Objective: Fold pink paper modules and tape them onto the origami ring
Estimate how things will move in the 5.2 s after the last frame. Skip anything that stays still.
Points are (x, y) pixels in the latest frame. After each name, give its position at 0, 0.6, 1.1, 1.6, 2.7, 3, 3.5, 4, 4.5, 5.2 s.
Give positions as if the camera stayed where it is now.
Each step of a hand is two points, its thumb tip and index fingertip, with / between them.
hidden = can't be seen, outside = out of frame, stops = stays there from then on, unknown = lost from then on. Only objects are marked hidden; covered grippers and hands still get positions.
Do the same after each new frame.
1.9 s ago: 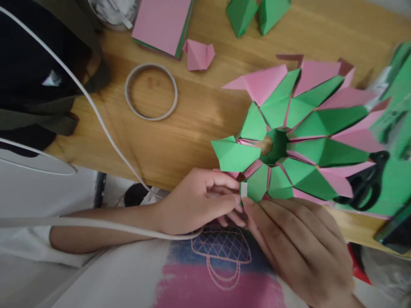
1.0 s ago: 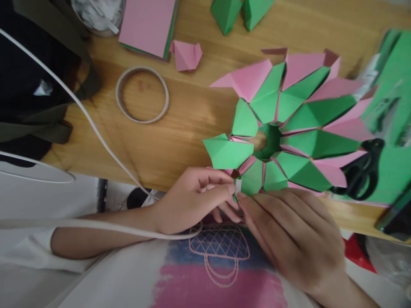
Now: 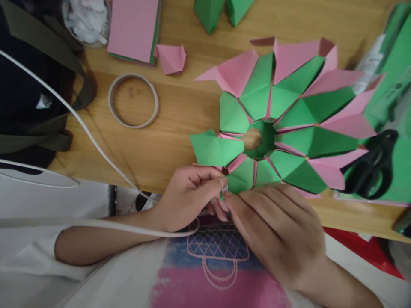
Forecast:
pink and green origami ring: (260, 139) (261, 140) (260, 149) (264, 162) (291, 144) (296, 141) (290, 167) (282, 171) (276, 172) (268, 166)
small white tape strip: (225, 188) (226, 188) (227, 196) (239, 209) (285, 205) (296, 204) (299, 211) (308, 213) (285, 218) (290, 222)
left hand: (229, 180)/(225, 201) (231, 181)/(226, 201) (232, 187)/(224, 205) (239, 210)/(230, 225) (280, 208)/(277, 204) (289, 211)/(290, 206) (280, 236)/(283, 227) (279, 254)/(282, 254) (290, 247)/(286, 241) (292, 233)/(291, 230)
right hand: (234, 210)/(227, 204) (236, 217)/(226, 205) (236, 232)/(232, 230) (227, 249)/(218, 251) (285, 211)/(279, 212) (298, 213)/(289, 210) (309, 215)/(295, 222) (295, 209)/(288, 219) (283, 223)/(275, 236) (280, 226)/(281, 226)

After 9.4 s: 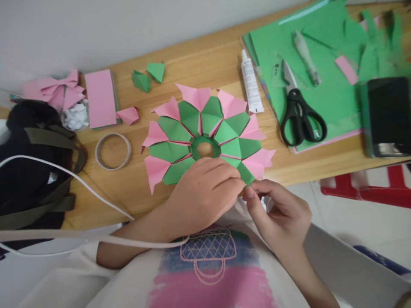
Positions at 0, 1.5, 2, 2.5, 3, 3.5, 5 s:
pink and green origami ring: (205, 148) hidden hidden (196, 151) (194, 156) stops
left hand: (242, 186)/(241, 194) (75, 125)/(88, 124) (59, 102)/(52, 98) (47, 103)/(58, 124) (199, 225)/(202, 211) (209, 197)/(207, 215) (203, 199)/(210, 227)

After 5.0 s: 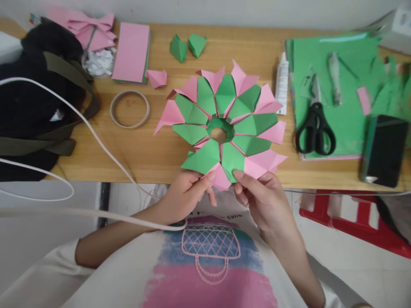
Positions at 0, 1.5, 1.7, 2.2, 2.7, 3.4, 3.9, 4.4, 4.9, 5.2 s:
pink and green origami ring: (220, 131) (223, 130) (224, 130) (226, 131) (227, 130) (231, 132) stops
left hand: (216, 175)/(213, 204) (219, 174)/(214, 204) (217, 176)/(211, 209) (217, 177)/(210, 210) (226, 173)/(213, 211) (225, 175)/(212, 212) (225, 176)/(215, 207) (223, 180)/(216, 208) (221, 176)/(220, 203) (222, 176)/(217, 200)
right hand: (234, 172)/(241, 188) (239, 166)/(245, 175) (237, 167)/(245, 174) (236, 169)/(243, 175) (235, 170)/(244, 179) (231, 173)/(241, 178) (230, 174)/(236, 186) (232, 172)/(240, 187) (229, 175)/(240, 189) (229, 173)/(233, 182)

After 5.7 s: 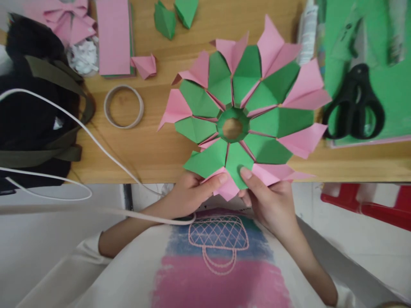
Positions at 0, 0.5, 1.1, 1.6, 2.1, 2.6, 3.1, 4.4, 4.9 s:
pink and green origami ring: (233, 124) (231, 120) (230, 119) (230, 117) (233, 118) (231, 114) (231, 118) (234, 98) (237, 75)
left hand: (232, 176)/(212, 190) (230, 170)/(217, 181) (230, 165)/(228, 164) (223, 163)/(213, 183) (226, 164)/(213, 187) (207, 179)/(212, 177) (224, 157)/(227, 155) (200, 114)/(208, 101) (209, 139)/(204, 88)
right hand: (240, 172)/(242, 189) (238, 178)/(240, 185) (230, 178)/(233, 164) (230, 179)/(235, 194) (234, 171)/(242, 201) (264, 187)/(250, 183) (252, 190)/(254, 175) (265, 130)/(269, 156) (262, 100)/(261, 117)

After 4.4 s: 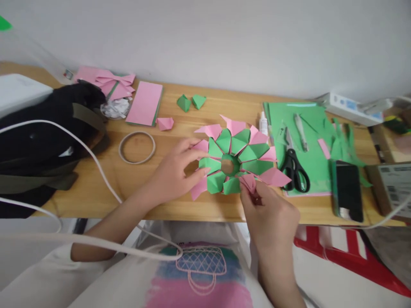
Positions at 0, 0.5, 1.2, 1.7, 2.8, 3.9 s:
pink and green origami ring: (230, 164) (230, 150) (225, 141) stops
roll of white tape: (137, 147) (137, 147) (137, 147) (150, 163) (203, 236) (212, 249)
left hand: (206, 167)/(211, 159) (210, 185)/(211, 153) (166, 169)/(165, 151) (139, 179)/(145, 179) (164, 269)/(170, 273) (195, 241)/(201, 217)
right hand: (246, 183)/(249, 200) (243, 163)/(242, 171) (255, 167)/(254, 163) (204, 213)/(200, 206) (221, 224)/(216, 217) (223, 267)/(215, 225)

